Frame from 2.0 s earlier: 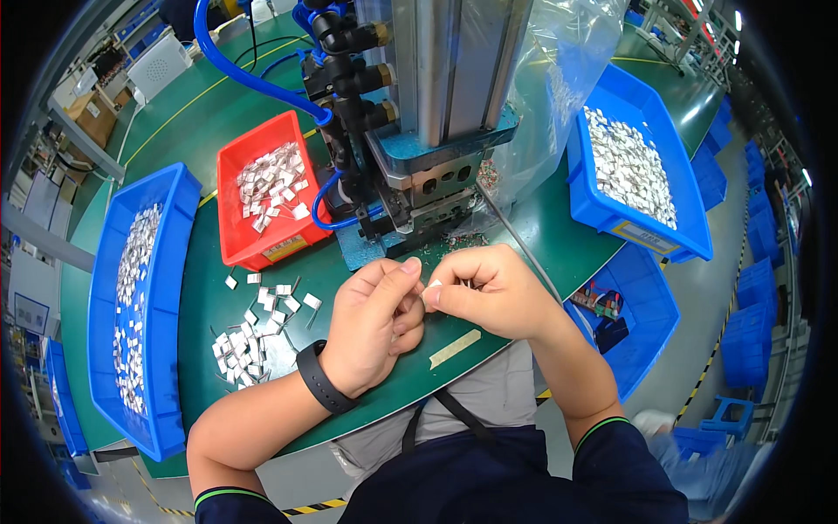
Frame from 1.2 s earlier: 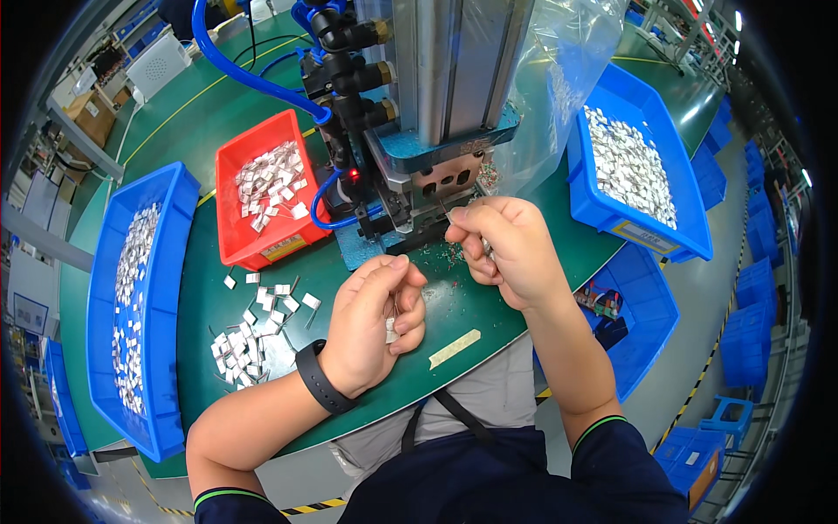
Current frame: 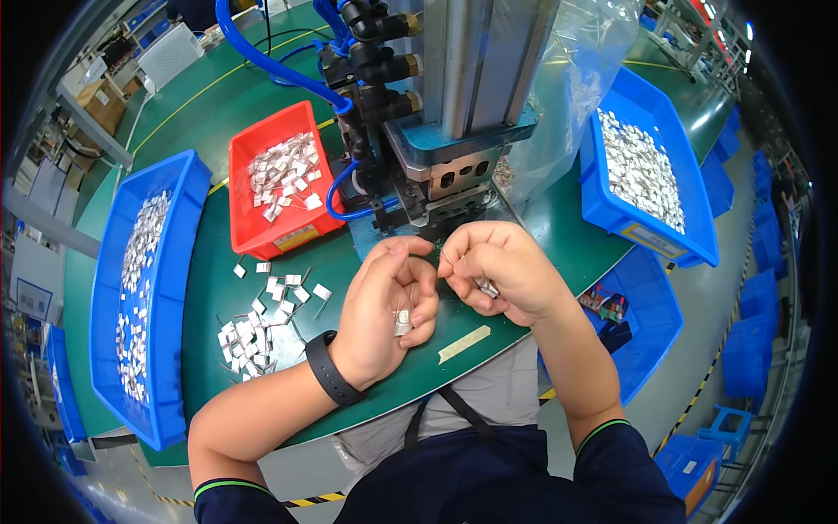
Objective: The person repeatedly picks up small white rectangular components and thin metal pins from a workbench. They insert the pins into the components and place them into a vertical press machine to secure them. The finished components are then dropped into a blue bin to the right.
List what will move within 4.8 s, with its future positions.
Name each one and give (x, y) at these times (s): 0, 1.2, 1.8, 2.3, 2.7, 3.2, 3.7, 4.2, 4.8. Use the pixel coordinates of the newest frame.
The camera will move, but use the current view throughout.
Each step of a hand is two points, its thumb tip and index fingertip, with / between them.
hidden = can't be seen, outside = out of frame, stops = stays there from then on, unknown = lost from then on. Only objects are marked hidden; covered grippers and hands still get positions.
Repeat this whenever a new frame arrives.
white rectangular component with metal leads: hidden (436, 261) (435, 262) (469, 217) (468, 214) (444, 265) (459, 248) (467, 208) (466, 212)
left hand: (396, 246)/(426, 248) (427, 258)/(433, 255) stops
right hand: (450, 261)/(451, 269) (448, 256)/(450, 260) (447, 257)/(448, 268) (480, 210)/(484, 224) (479, 208)/(483, 221) (453, 256)/(458, 266) (455, 250)/(455, 265) (473, 205)/(473, 225) (471, 212)/(472, 228)

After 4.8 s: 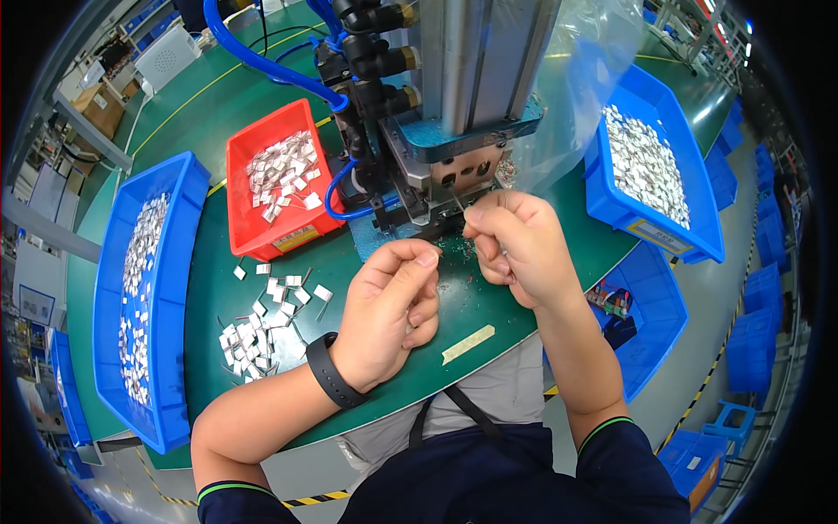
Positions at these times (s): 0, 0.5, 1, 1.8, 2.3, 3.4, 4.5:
white rectangular component with metal leads: (467, 210) (469, 238) (463, 252) hidden hidden hidden hidden
white rectangular component with metal leads: hidden hidden hidden (444, 284) (448, 258) (461, 216) hidden
left hand: (423, 256)/(433, 253) (424, 258)/(434, 253) (396, 244)/(433, 248) (428, 260)/(444, 261) (427, 260)/(437, 260) (426, 258)/(438, 263) (400, 244)/(432, 243)
right hand: (473, 210)/(474, 226) (466, 239)/(465, 255) (470, 249)/(479, 269) (453, 258)/(451, 269) (455, 257)/(453, 270) (474, 203)/(477, 227) (442, 277)/(451, 286)

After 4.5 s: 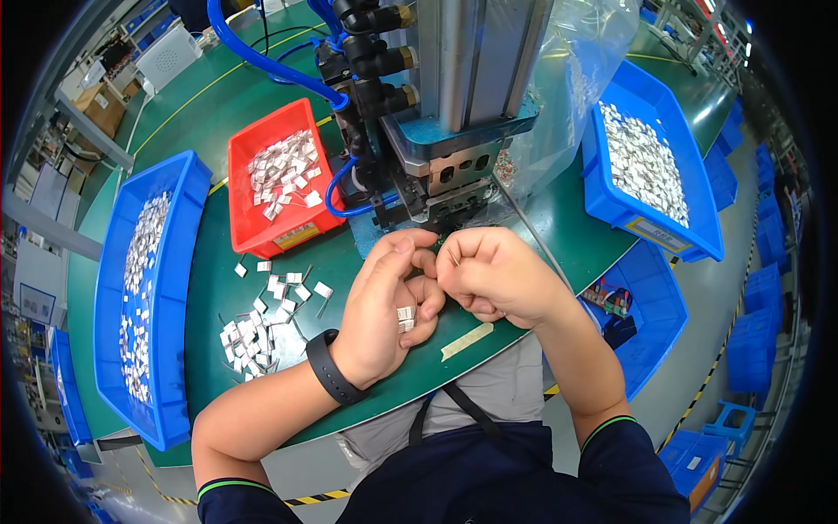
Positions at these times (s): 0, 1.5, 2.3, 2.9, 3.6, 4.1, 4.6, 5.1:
white rectangular component with metal leads: (406, 313) (463, 221) (462, 213) (442, 271) hidden hidden hidden hidden
white rectangular component with metal leads: hidden hidden hidden hidden (407, 312) (433, 285) (459, 257) (449, 277)
left hand: (399, 241)/(431, 240) (421, 251)/(432, 243) (422, 255)/(429, 248) (424, 253)/(436, 244) (400, 245)/(430, 243) (421, 252)/(434, 248) (435, 263)/(442, 266) (430, 258)/(440, 261)
right hand: (441, 273)/(450, 282) (475, 219)/(463, 237) (474, 207)/(470, 228) (453, 261)/(450, 275) (437, 290)/(428, 297) (427, 316)/(432, 308) (465, 261)/(462, 266) (457, 265)/(461, 277)

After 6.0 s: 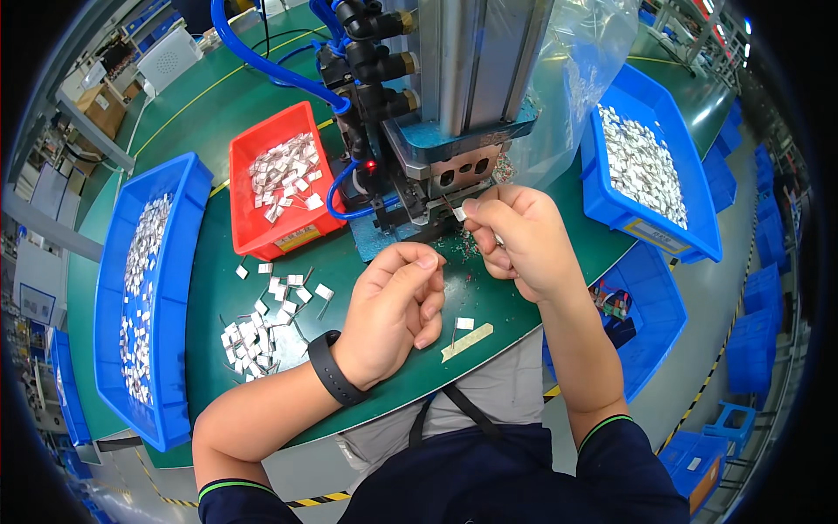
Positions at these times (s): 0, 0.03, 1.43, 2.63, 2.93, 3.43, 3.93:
white rectangular component with metal leads: hidden hidden (466, 213) (460, 254) (462, 259) hidden hidden
left hand: (424, 259)/(436, 261) (424, 259)/(436, 261) (421, 252)/(437, 248) (430, 256)/(440, 252) (426, 256)/(439, 253) (429, 258)/(433, 251) (424, 252)/(427, 244)

